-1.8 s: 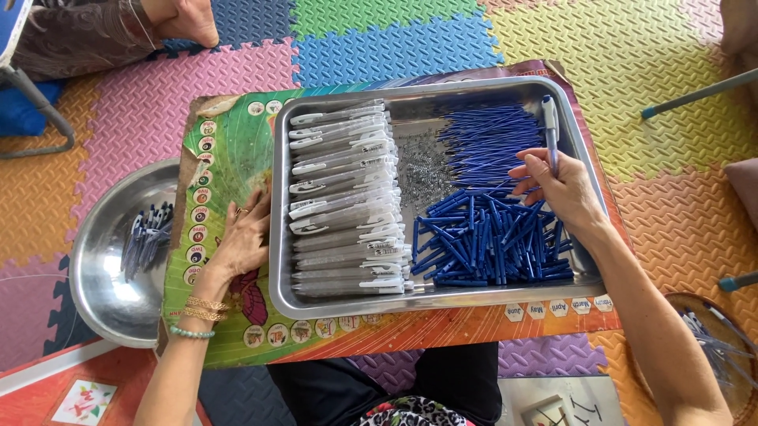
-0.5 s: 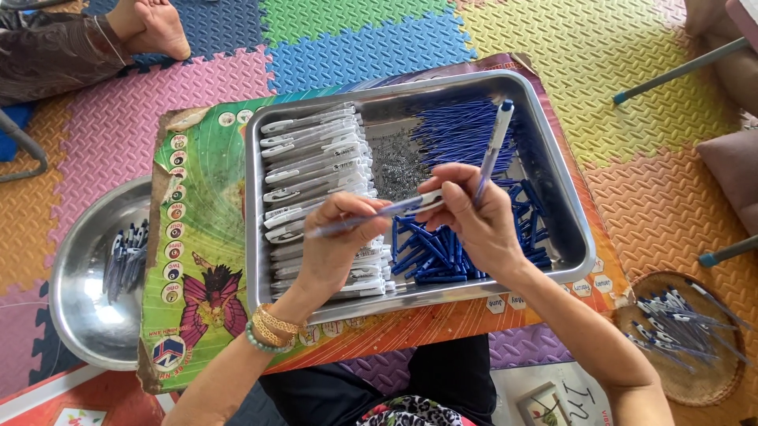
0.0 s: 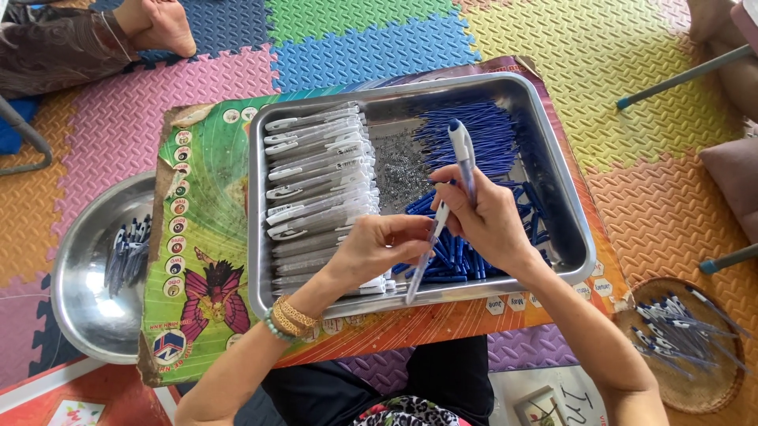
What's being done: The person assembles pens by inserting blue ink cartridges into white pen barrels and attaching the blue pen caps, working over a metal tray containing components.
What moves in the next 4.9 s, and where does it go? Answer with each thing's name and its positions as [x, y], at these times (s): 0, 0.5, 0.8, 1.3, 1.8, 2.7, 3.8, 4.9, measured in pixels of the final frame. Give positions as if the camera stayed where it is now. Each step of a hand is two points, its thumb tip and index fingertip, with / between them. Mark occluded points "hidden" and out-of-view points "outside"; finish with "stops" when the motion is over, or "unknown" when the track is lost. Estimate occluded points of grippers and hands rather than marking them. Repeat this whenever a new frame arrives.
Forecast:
white and blue retractable pen: [464, 163] [526, 191] [517, 200] [519, 199] [473, 285] [544, 121] [497, 134] [504, 134]
white pen with clear barrel: [428, 251] [420, 238] [421, 233] [421, 221] [421, 218] [405, 283] [384, 148] [335, 154]
left hand: [429, 248]/[434, 220] [425, 237]/[432, 207] [426, 234]/[432, 204] [427, 223]/[430, 196] [432, 214]/[431, 192] [418, 288]/[441, 231] [395, 162]/[408, 166] [352, 155]/[351, 135]
right hand: [442, 186]/[431, 173] [485, 181]/[463, 215] [443, 210]/[450, 206] [436, 203]/[443, 196] [430, 223]/[427, 226] [499, 148]/[486, 171] [475, 171]/[470, 174] [500, 148]/[500, 128]

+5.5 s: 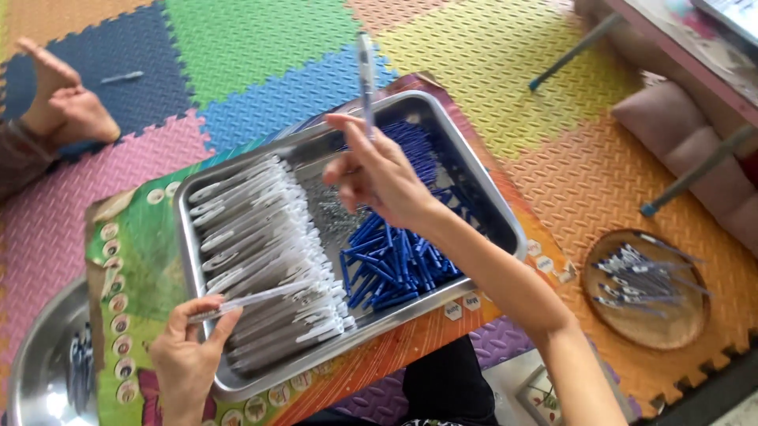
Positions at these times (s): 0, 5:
left hand: [236, 312]/[217, 301] [186, 363]/[169, 351]
right hand: [354, 128]/[330, 120] [440, 121]/[440, 163]

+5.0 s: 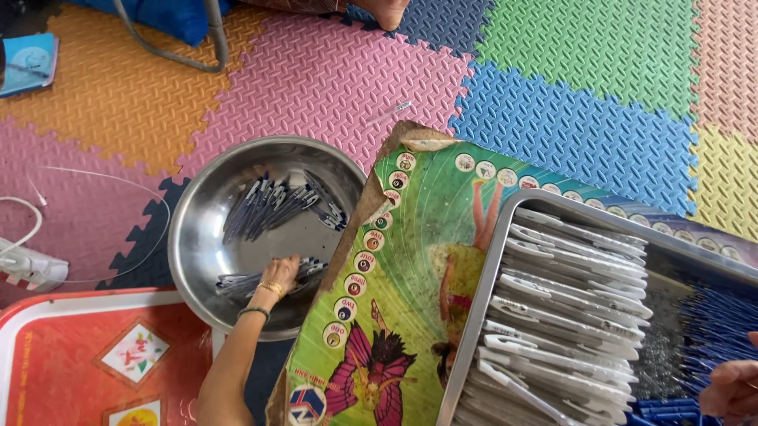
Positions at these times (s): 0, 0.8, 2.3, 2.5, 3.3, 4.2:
white and blue retractable pen: hidden outside outside outside [669, 422] outside
bunch of white and blue pens: [270, 279] [195, 195] hidden hidden [539, 363] [539, 363]
left hand: [297, 278]/[295, 258] [171, 145]/[165, 150] unknown
right hand: [756, 330]/[706, 366] outside/[732, 317] outside/[733, 333] outside/[737, 337] outside outside

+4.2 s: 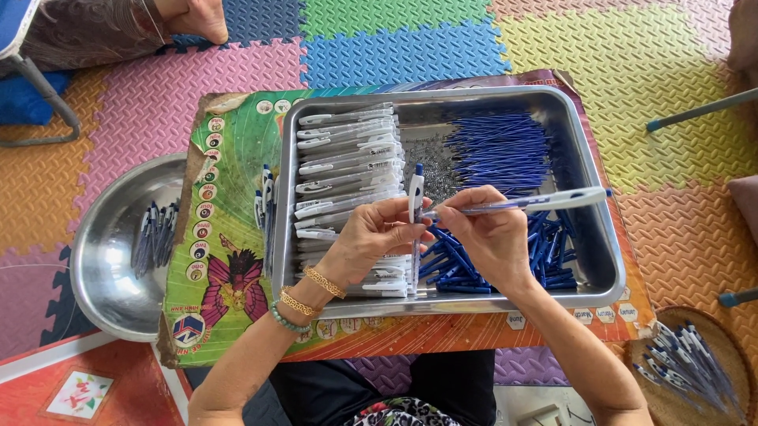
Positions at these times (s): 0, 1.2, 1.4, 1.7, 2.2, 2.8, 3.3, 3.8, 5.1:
white and blue retractable pen: [521, 204] [528, 181] [521, 143] [534, 174] [496, 174] [553, 163] [536, 156] hidden [573, 283]
white pen with clear barrel: [416, 228] [430, 254] [429, 274] [404, 278] [419, 200] [365, 154] [374, 181] [337, 221] hidden
left hand: [422, 231]/[429, 203] [443, 262]/[457, 230] [442, 281]/[461, 233] [420, 280]/[444, 224] [443, 209]/[448, 213] [376, 161]/[392, 166] [373, 190]/[383, 177] [326, 221]/[314, 212] [254, 231]/[242, 220]
right hand: [442, 212]/[447, 205] [469, 200]/[458, 201] [491, 187]/[482, 203] [534, 211]/[528, 228] [484, 204]/[458, 204] [535, 191]/[526, 191] [540, 175]/[541, 168] unknown

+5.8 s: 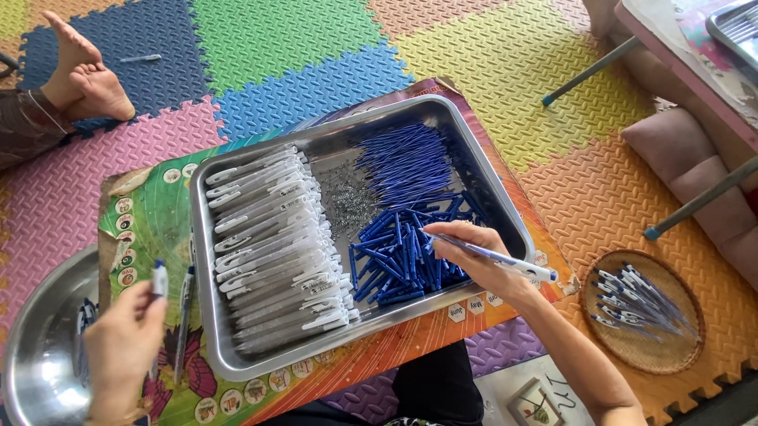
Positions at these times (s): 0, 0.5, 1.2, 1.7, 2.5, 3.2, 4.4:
white and blue retractable pen: [491, 254] [443, 235] [433, 237] [437, 230] [457, 211] [461, 147] [453, 119]
white pen with clear barrel: [156, 317] [338, 267] [346, 268] [352, 262] [351, 283] [357, 330] [299, 194]
left hand: [164, 303]/[162, 284] [336, 262]/[336, 228] [349, 270]/[354, 237] [358, 266]/[356, 233] [358, 279]/[365, 243] [366, 327]/[387, 256] [314, 201]/[320, 202]
right hand: [436, 248]/[425, 229] [380, 250]/[373, 242] [368, 253]/[366, 244] [372, 244]/[372, 237] [396, 213]/[379, 204] [429, 184]/[417, 206] [435, 150]/[430, 159]

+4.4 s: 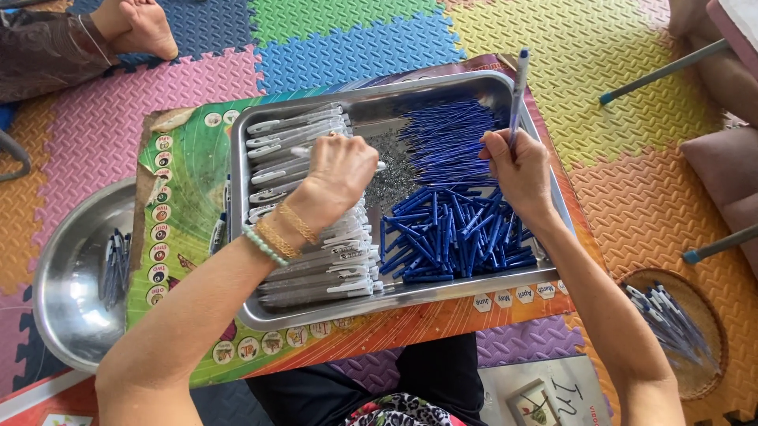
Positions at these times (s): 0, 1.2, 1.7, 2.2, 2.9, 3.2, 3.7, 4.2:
white and blue retractable pen: [518, 102] [506, 114] [509, 113] [509, 118] [541, 136] [478, 179] [464, 194] [465, 196]
white pen with clear barrel: [338, 159] [277, 188] hidden hidden hidden hidden hidden hidden
white pen with clear barrel: [216, 239] hidden hidden [217, 268] [187, 223] [341, 219] [377, 230] [384, 232]
left hand: [352, 169]/[357, 170] [270, 183]/[227, 166] [263, 192]/[265, 177] [230, 248]/[223, 229] [198, 225]/[192, 201] [346, 223]/[350, 190] [384, 236]/[387, 199] [390, 235]/[393, 199]
right hand: [491, 132]/[483, 142] [493, 138]/[487, 138] [497, 141]/[489, 141] [495, 144]/[486, 147] [495, 145]/[481, 160] [413, 203]/[414, 188] [395, 212]/[401, 201] [395, 209]/[399, 204]

